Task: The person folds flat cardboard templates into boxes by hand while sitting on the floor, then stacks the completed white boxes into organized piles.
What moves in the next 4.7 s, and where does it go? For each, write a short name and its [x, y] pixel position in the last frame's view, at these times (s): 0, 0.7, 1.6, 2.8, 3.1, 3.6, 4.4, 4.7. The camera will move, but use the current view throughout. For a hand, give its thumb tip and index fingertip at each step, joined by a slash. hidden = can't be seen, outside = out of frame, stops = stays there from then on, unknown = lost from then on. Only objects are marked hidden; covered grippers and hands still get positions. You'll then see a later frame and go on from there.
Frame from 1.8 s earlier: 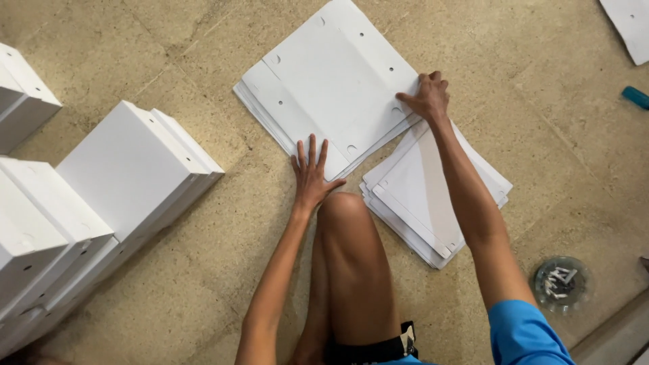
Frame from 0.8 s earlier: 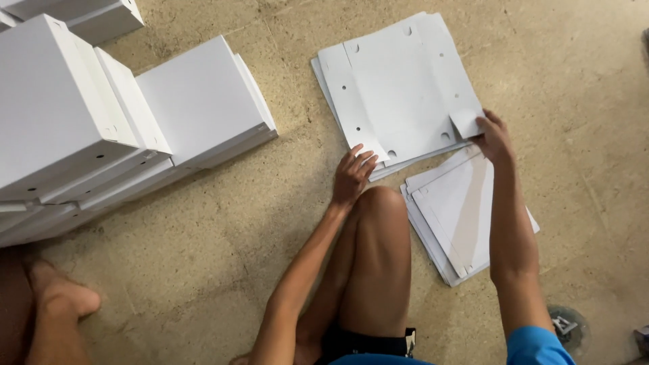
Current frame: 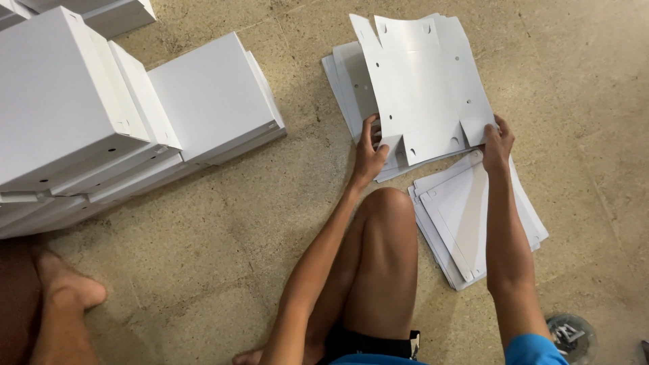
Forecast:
white and grey cardboard box template: [424, 87] [409, 89] [346, 156] [253, 244] [247, 246] [240, 243] [241, 248] [243, 250]
left hand: [384, 150]/[378, 114] [375, 147]/[360, 103] [364, 346]/[384, 273] [245, 296]/[212, 287] [232, 305]/[199, 294] [233, 300]/[210, 280] [207, 296]/[185, 292] [217, 290]/[195, 290]
right hand: [488, 124]/[493, 114] [478, 120]/[481, 110] [419, 180]/[410, 169] [309, 258]/[317, 261] [293, 263]/[304, 262] [286, 242]/[296, 247] [308, 234]/[306, 230] [303, 231]/[302, 233]

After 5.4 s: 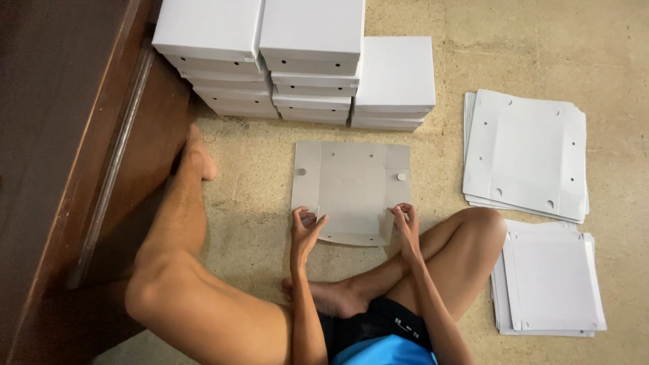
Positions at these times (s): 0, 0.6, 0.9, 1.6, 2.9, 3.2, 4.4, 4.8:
white and grey cardboard box template: [352, 194] [351, 197] [351, 195] [351, 195] [350, 188] [350, 186] [365, 186] [366, 186]
left hand: [327, 216]/[307, 209] [316, 213]/[300, 207] [320, 213]/[304, 208] [318, 235]/[293, 209] [319, 215]/[313, 214] [321, 209]/[294, 203] [330, 211]/[319, 206] [328, 223]/[314, 205]
right hand: [397, 206]/[396, 207] [408, 206]/[406, 204] [406, 204]/[398, 204] [415, 203]/[401, 204] [392, 221]/[397, 200] [392, 213]/[387, 210] [329, 235]/[332, 223] [331, 230]/[333, 220]

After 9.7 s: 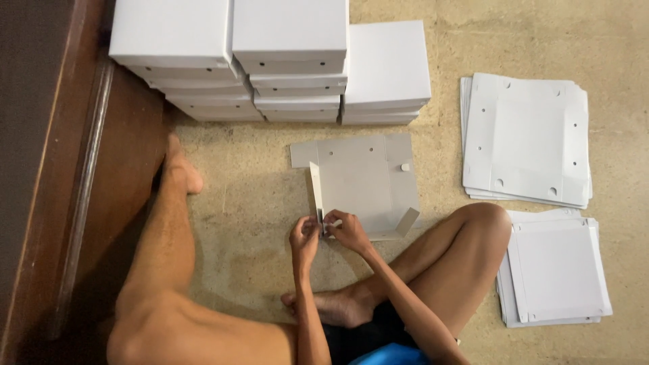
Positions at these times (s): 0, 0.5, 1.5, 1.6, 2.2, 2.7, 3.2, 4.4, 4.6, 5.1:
white and grey cardboard box template: [363, 189] [363, 186] [360, 187] [360, 188] [360, 189] [359, 187] [358, 189] [340, 213] [329, 216] [326, 217]
left hand: [320, 224]/[316, 218] [326, 226]/[318, 217] [326, 225]/[319, 215] [324, 226]/[318, 218] [324, 227]/[317, 215] [247, 183]/[235, 193] [215, 143]/[208, 162] [377, 241]/[373, 234] [375, 242]/[372, 226] [368, 239]/[368, 223]
right hand: [328, 226]/[325, 221] [330, 225]/[324, 220] [333, 221]/[330, 219] [338, 221]/[337, 216] [409, 216]/[419, 207] [397, 221]/[405, 210] [393, 224]/[399, 207] [387, 227]/[401, 213] [386, 225]/[393, 216] [377, 242]/[381, 231]

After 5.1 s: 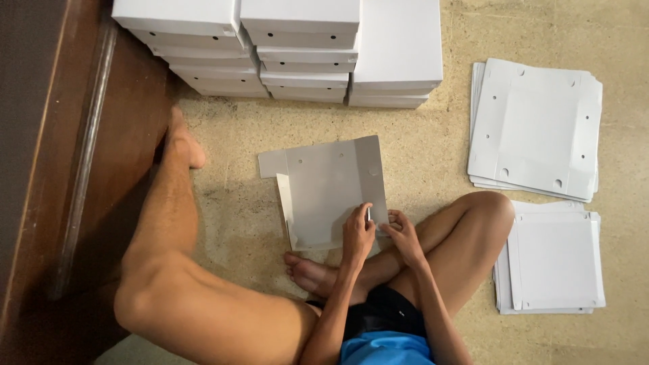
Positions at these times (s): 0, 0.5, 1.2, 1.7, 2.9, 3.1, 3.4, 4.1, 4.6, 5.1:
white and grey cardboard box template: [329, 196] [346, 182] stops
left hand: [370, 220]/[370, 204] [385, 221]/[381, 210] [381, 215]/[377, 213] [382, 215]/[378, 213] [383, 217]/[382, 212] [384, 218]/[384, 215] [384, 219]/[382, 216] [374, 225]/[381, 216] [377, 226]/[380, 215] [375, 229]/[375, 223]

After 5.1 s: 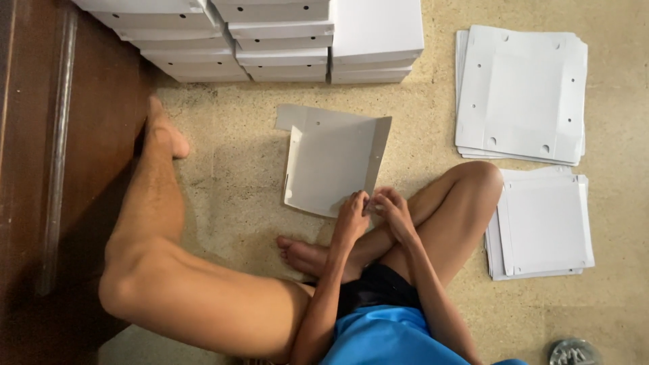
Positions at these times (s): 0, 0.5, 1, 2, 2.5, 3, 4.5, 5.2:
white and grey cardboard box template: [333, 162] [340, 159] [338, 165] [334, 165] [348, 161] [346, 163] [347, 157] [348, 156]
left hand: [367, 208]/[366, 202] [365, 212]/[351, 182] [361, 165]/[339, 133] [373, 174]/[374, 142] [380, 174]/[381, 147] [335, 187]/[314, 175] [319, 179]/[314, 188] [315, 173]/[313, 176]
right hand: [379, 194]/[376, 191] [409, 142]/[411, 135] [341, 115]/[346, 83] [394, 160]/[394, 154] [398, 181]/[408, 169] [392, 184]/[397, 176] [388, 178]/[394, 183] [388, 175]/[403, 177]

